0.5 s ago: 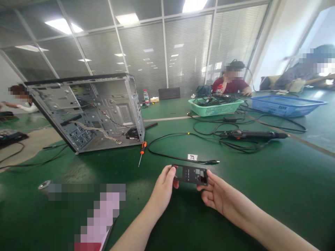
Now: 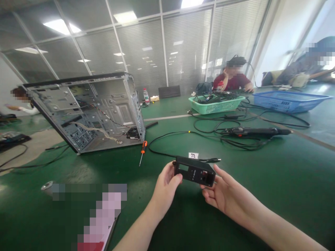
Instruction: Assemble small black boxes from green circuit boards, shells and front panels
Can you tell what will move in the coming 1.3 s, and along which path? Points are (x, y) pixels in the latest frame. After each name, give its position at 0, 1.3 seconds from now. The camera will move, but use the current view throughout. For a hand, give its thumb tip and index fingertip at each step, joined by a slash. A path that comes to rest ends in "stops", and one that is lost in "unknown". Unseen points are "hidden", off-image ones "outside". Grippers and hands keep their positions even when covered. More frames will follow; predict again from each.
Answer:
left hand: (183, 175)/(184, 165) (176, 166)/(181, 161)
right hand: (209, 167)/(201, 176) (214, 188)/(204, 176)

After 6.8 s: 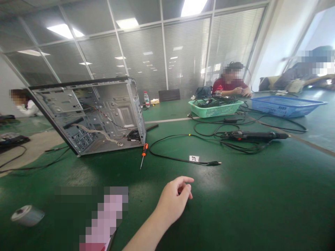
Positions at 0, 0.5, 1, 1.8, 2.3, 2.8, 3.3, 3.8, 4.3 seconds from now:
black box with green circuit board: hidden hidden hidden (194, 176) (195, 183) (195, 179) (193, 184) (199, 177) (199, 180)
left hand: (190, 185)/(194, 181) (190, 185)/(195, 182) (194, 193)/(193, 175) (188, 184)/(182, 166) (182, 173)/(182, 173) (178, 167)/(180, 185) (175, 164)/(177, 189) (187, 173)/(185, 178) (189, 193)/(186, 176)

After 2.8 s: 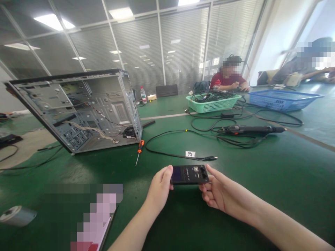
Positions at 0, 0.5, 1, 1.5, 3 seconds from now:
black box with green circuit board: (189, 175) (187, 180) (194, 173) (193, 176) (189, 185)
left hand: (172, 163)/(174, 181) (169, 160)/(171, 186) (181, 169)/(180, 174) (183, 189)/(180, 172) (189, 194)/(185, 179)
right hand: (203, 167)/(201, 181) (202, 170)/(207, 192) (205, 165)/(196, 170) (205, 186)/(201, 169) (187, 185)/(181, 177)

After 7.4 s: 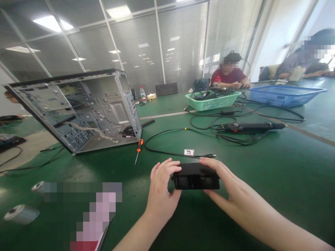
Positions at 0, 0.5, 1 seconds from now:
black plastic shell with cutouts: (196, 176) (194, 183) (189, 178)
left hand: (176, 183)/(180, 171) (180, 175)/(180, 180) (167, 169)/(175, 188)
right hand: (208, 186)/(201, 163) (200, 170)/(197, 182) (200, 170)/(203, 187)

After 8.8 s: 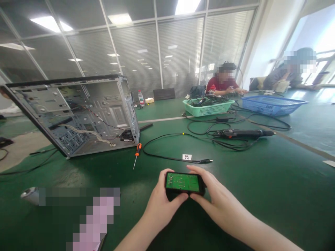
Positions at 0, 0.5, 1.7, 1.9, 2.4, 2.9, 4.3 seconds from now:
black box with green circuit board: (184, 184) (189, 180) (186, 190) (187, 184) (197, 185) (193, 186) (188, 186)
left hand: (183, 194)/(174, 172) (177, 191)/(173, 177) (168, 170)/(165, 193) (168, 171)/(171, 189) (187, 199)/(181, 181) (175, 192)/(178, 192) (181, 196)/(179, 178)
right hand: (196, 191)/(189, 169) (200, 187)/(197, 183) (197, 179)/(193, 191) (199, 176)/(195, 185) (204, 173)/(202, 175) (200, 195)/(197, 181) (194, 188)/(188, 173)

